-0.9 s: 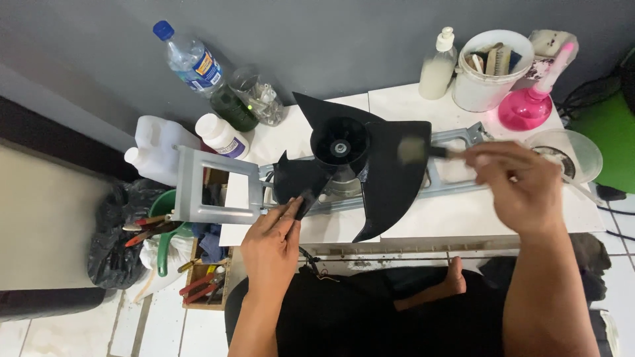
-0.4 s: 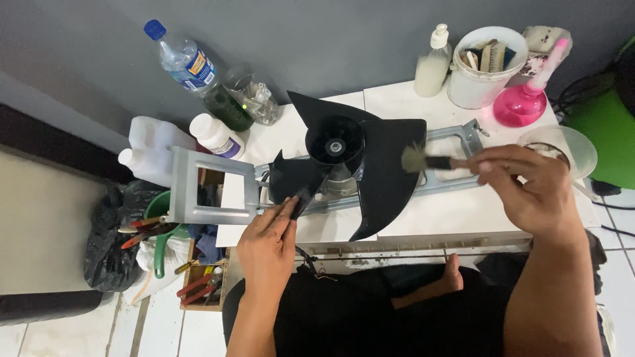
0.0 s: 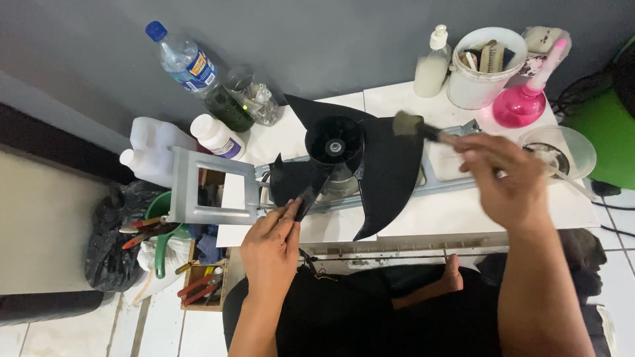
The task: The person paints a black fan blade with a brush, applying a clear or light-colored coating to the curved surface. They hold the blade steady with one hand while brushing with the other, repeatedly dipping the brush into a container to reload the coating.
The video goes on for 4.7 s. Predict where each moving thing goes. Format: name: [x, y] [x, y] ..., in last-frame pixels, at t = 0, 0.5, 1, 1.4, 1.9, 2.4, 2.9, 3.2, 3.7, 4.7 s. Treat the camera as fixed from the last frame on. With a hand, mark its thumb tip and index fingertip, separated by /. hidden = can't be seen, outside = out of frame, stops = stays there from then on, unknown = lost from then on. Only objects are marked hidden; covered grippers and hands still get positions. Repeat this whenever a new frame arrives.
black three-blade fan propeller: [337, 155] [336, 155] [336, 155] [337, 155] [338, 157] [336, 156] [337, 155] [336, 155] [336, 156] [351, 152]
small wooden-handled paintbrush: [443, 139] [442, 179] [427, 197] [434, 185] [439, 172] [428, 193] [436, 186] [445, 172] [457, 169] [594, 158]
left hand: [294, 221]/[299, 201] [295, 221]/[299, 202] [294, 220]/[300, 202] [285, 216]/[288, 195] [276, 207]/[282, 189] [277, 207]/[282, 189] [277, 208]/[283, 190] [279, 210]/[285, 191] [280, 212]/[284, 193] [356, 264]/[348, 231]
right hand: [466, 155]/[462, 145] [462, 184]/[452, 175] [440, 202]/[428, 196] [454, 191]/[443, 186] [456, 180]/[449, 177] [448, 196]/[439, 189] [464, 185]/[455, 184] [467, 180]/[457, 178] [488, 172]/[482, 191] [629, 164]/[605, 161]

